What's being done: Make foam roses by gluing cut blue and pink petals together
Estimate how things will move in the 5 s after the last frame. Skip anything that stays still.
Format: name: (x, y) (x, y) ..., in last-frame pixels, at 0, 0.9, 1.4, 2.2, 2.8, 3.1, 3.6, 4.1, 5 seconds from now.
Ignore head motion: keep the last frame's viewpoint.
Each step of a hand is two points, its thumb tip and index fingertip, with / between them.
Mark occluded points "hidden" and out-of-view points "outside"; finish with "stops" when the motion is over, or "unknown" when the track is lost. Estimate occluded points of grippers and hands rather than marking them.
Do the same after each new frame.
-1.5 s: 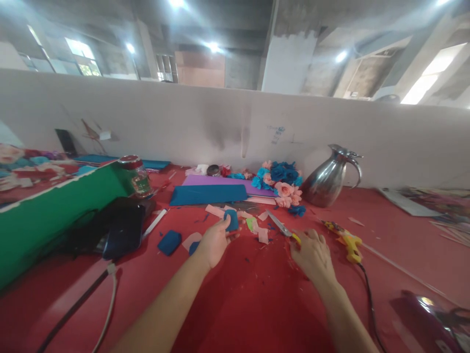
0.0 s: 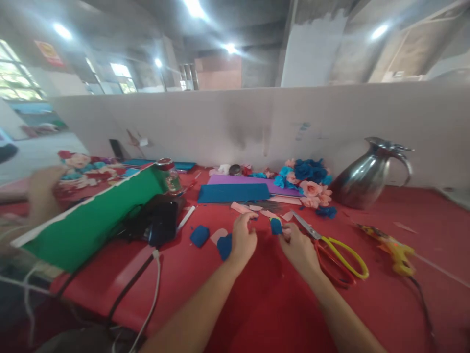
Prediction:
bunch of blue foam petals: (225, 246) (225, 246) (225, 246) (225, 246) (225, 246) (225, 246) (226, 249) (236, 248) (247, 238)
left hand: (255, 226)/(258, 220) (132, 247)/(135, 243) (134, 246)/(144, 240) (137, 246)/(145, 241) (134, 247)/(142, 241) (188, 261)/(197, 249) (221, 259)/(225, 245) (228, 250)/(230, 241) (248, 239)/(246, 233)
right hand: (283, 236)/(282, 231) (195, 223)/(192, 225) (176, 210)/(176, 214) (188, 221)/(185, 222) (240, 256)/(234, 261) (237, 255)/(231, 259) (238, 257)/(230, 260) (255, 247)/(244, 244) (269, 240)/(263, 236)

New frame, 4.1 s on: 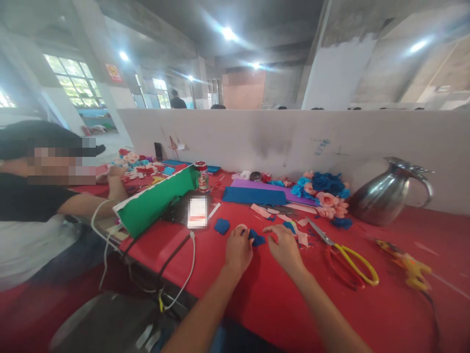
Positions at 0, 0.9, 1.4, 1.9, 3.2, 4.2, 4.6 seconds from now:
bunch of blue foam petals: (256, 238) (268, 231) (277, 232) (277, 234) (272, 232) (272, 237) (272, 237)
left hand: (249, 239)/(251, 233) (267, 232)/(266, 227) unknown
right hand: (274, 237)/(264, 234) (286, 235)/(280, 231) (279, 233)/(278, 233) (279, 232)/(278, 232) (280, 234)/(275, 233) (283, 236)/(275, 232) (274, 241)/(270, 231)

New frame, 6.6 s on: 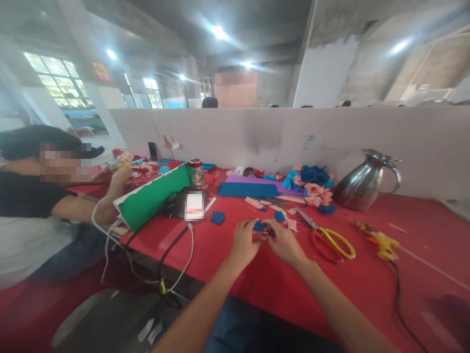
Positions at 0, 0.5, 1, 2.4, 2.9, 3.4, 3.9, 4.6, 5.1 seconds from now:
pink foam petal piece: (266, 227) (268, 235) (270, 240) (272, 237) (271, 239) (253, 227) (246, 213) (244, 217) (244, 217)
left hand: (261, 236)/(262, 224) (270, 238)/(272, 232) (272, 236)/(270, 235) (271, 234)/(269, 231) (273, 234)/(270, 234) (252, 223)/(250, 222) (246, 211)/(245, 212) (267, 214)/(270, 208) (269, 209)/(272, 206)
right hand: (269, 236)/(261, 225) (274, 242)/(274, 233) (278, 240)/(276, 235) (280, 236)/(277, 236) (279, 238)/(276, 236) (292, 236)/(288, 236) (306, 220)/(300, 219) (298, 217)/(294, 217) (306, 211)/(301, 211)

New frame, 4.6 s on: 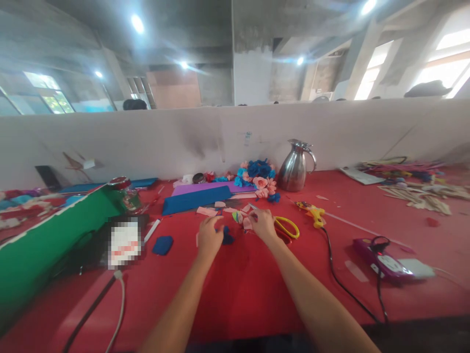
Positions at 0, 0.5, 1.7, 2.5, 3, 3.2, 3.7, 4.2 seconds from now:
left hand: (220, 226)/(223, 217) (223, 219)/(227, 214) (234, 213)/(232, 206) (236, 211)/(237, 212) (238, 213)/(240, 215) (234, 221)/(234, 220) (227, 222)/(231, 222) (227, 223)/(234, 224)
right hand: (251, 218)/(248, 220) (257, 210)/(253, 211) (246, 216)/(244, 216) (244, 213)/(241, 214) (243, 217)/(241, 219) (249, 211)/(248, 216) stops

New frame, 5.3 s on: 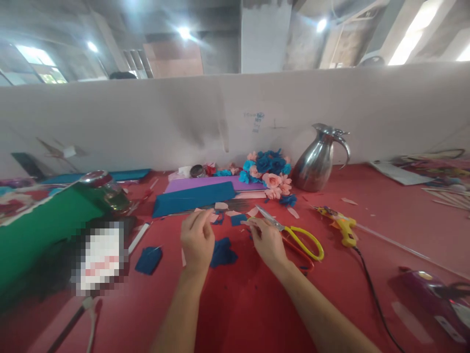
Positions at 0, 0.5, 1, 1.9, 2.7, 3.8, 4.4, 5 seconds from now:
yellow and red handled scissors: (291, 235) (291, 235) (291, 235) (286, 235) (264, 247) (258, 245) (263, 246) (264, 242)
left hand: (207, 218)/(214, 211) (228, 230)/(239, 225) (222, 221)/(228, 218) (218, 217)/(223, 216) (207, 220)/(213, 218) (215, 225)/(223, 224) (211, 224)/(215, 225) (208, 221)/(218, 221)
right hand: (254, 227)/(247, 221) (263, 214)/(261, 220) (284, 204)/(280, 210) (282, 233)/(282, 223) (262, 252)/(259, 234) (247, 238)/(245, 237) (259, 236)/(253, 240) (255, 228)/(251, 241)

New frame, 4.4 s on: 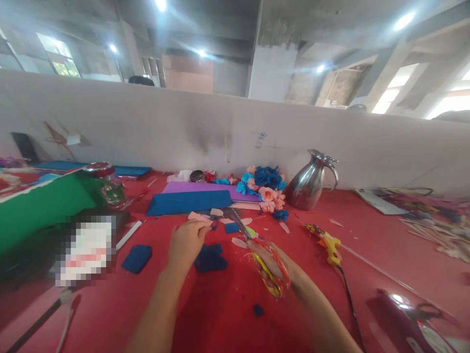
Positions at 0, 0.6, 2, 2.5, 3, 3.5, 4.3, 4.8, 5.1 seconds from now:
left hand: (207, 227)/(211, 229) (206, 224)/(215, 225) (197, 225)/(202, 223) (218, 227)/(223, 229) (202, 216)/(206, 210) (219, 232)/(225, 231) stops
right hand: (254, 242)/(247, 247) (250, 235)/(245, 248) (246, 243)/(240, 251) (246, 242)/(238, 253) (245, 239)/(237, 246) (244, 240)/(238, 252) (244, 236)/(239, 246) unknown

